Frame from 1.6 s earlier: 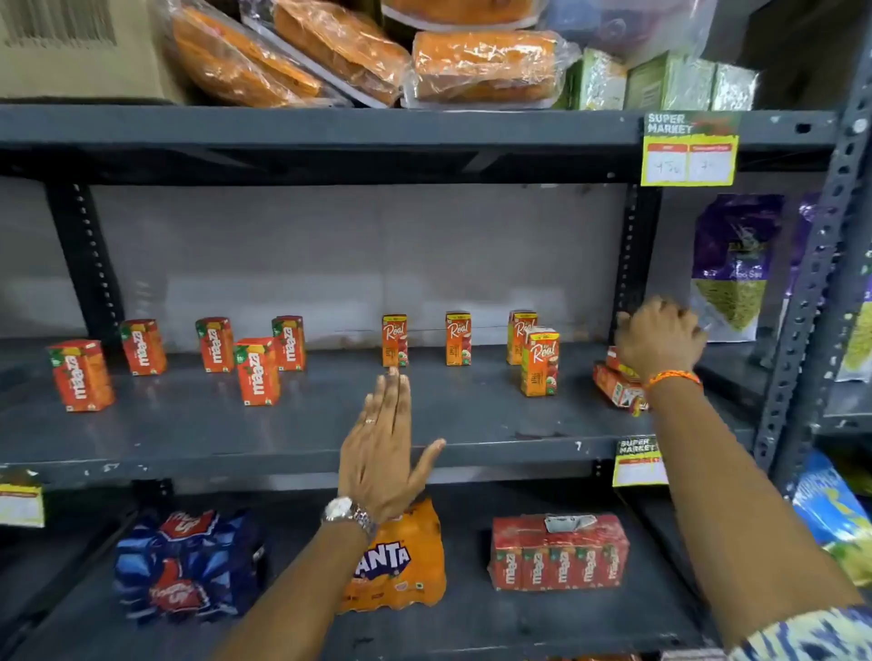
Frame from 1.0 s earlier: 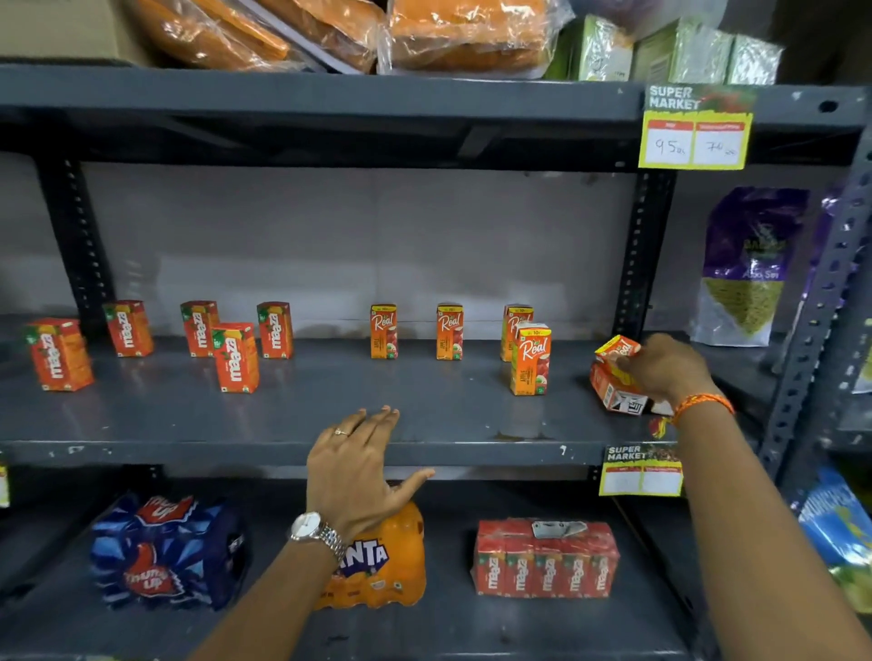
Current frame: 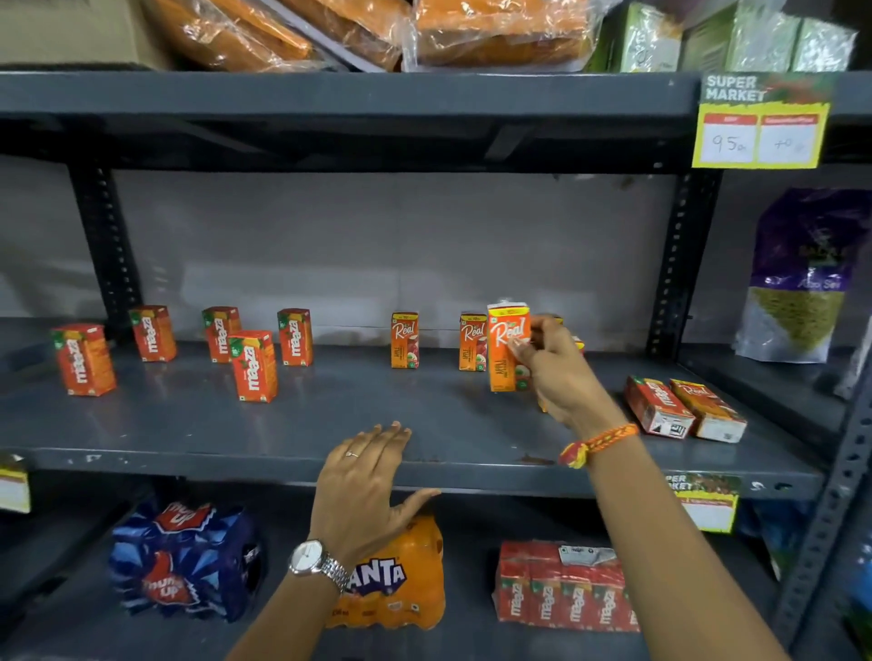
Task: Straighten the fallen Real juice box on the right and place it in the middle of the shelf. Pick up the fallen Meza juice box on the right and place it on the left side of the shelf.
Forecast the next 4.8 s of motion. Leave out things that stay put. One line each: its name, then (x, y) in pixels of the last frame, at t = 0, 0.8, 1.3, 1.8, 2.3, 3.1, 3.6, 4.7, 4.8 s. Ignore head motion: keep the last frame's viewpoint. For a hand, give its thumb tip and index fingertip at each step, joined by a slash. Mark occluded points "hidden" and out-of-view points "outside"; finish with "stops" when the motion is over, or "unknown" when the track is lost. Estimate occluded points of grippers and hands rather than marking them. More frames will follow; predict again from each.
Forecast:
orange Real juice box: (508, 346) (477, 372) stops
red Maaza juice box: (658, 406) (658, 406) (658, 406) (648, 403) (645, 395) (612, 370) (377, 356) (159, 367) (160, 368)
left hand: (433, 487)/(399, 432) (434, 485)/(399, 433) (434, 485)/(400, 433) (433, 485)/(399, 432) (434, 484)/(399, 432) (429, 485)/(400, 431) (265, 479)/(259, 432) (125, 473)/(136, 438) (126, 474)/(136, 438)
right hand: (513, 340)/(513, 323) (485, 366)/(491, 343) (658, 373)/(671, 379) (659, 405)/(685, 413) (638, 396)/(652, 401) (620, 396)/(608, 391) (375, 390)/(382, 367) (163, 394)/(191, 368) (166, 393)/(193, 366)

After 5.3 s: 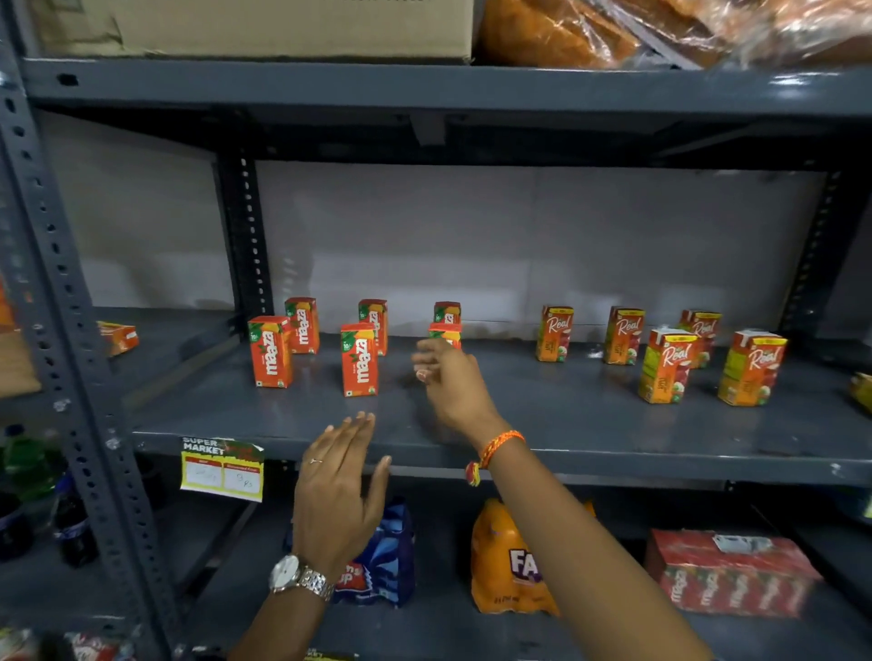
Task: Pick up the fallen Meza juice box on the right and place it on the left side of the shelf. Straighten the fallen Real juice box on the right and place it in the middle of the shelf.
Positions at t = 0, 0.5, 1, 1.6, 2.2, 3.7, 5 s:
orange Real juice box: (862, 391) (862, 391) (852, 385) (838, 378) (854, 377) (596, 365) (581, 361)
left hand: (384, 459)/(367, 421) (578, 461)/(555, 413) (647, 460)/(624, 417) (644, 460)/(620, 429) (650, 463)/(620, 433) (587, 412)/(561, 388) (596, 398)/(572, 372)
right hand: (434, 377)/(423, 350) (673, 353)/(661, 327) outside (858, 388)/outside (865, 380)/(861, 377) (655, 390)/(670, 354) (663, 391)/(676, 365)

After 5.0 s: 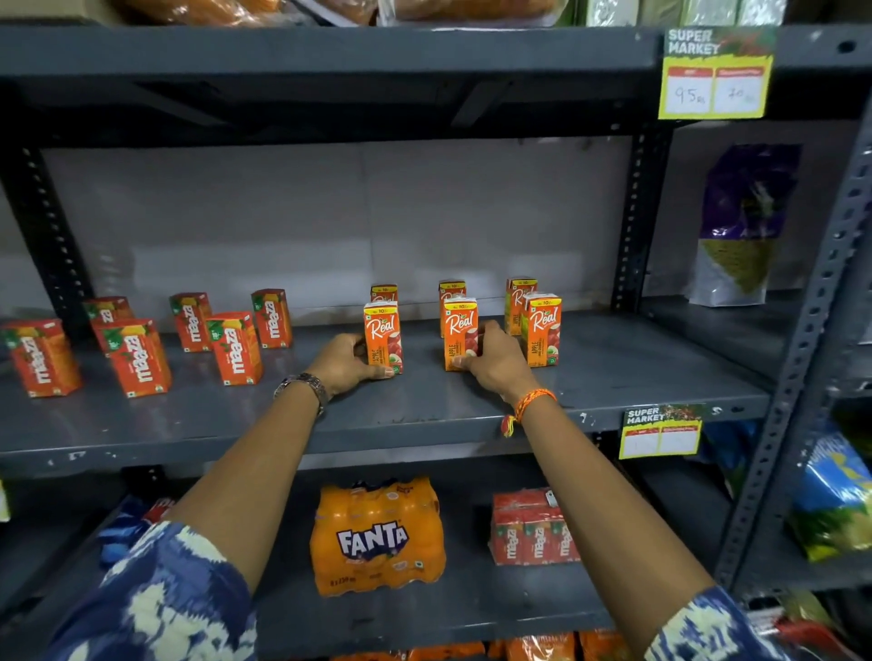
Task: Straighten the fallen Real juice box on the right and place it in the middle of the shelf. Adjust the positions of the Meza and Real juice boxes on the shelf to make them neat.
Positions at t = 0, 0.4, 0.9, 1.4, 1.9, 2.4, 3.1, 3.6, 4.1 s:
red Maaza juice box: (138, 358) (138, 358) (138, 358) (138, 358) (132, 357) (164, 351) stops
red Maaza juice box: (236, 348) (236, 348) (236, 348) (236, 348) (231, 348) (238, 347) (215, 347) stops
red Maaza juice box: (44, 357) (44, 357) (44, 357) (44, 357) (44, 357) (44, 357) (46, 353) (66, 353) (66, 351)
left hand: (393, 373)/(381, 350) (385, 402)/(371, 395) (390, 412)/(368, 397) (160, 397)/(147, 372) (135, 389)/(138, 361) (161, 379)/(168, 363) (77, 382)/(32, 364) (77, 380)/(19, 370) (73, 380)/(13, 375)
right hand: (454, 361)/(476, 333) (523, 350)/(569, 326) (520, 357)/(552, 335) (429, 336)/(456, 299) (211, 382)/(248, 346) (231, 373)/(261, 348) (225, 394)/(272, 383) (238, 421)/(273, 410) (238, 421)/(271, 410)

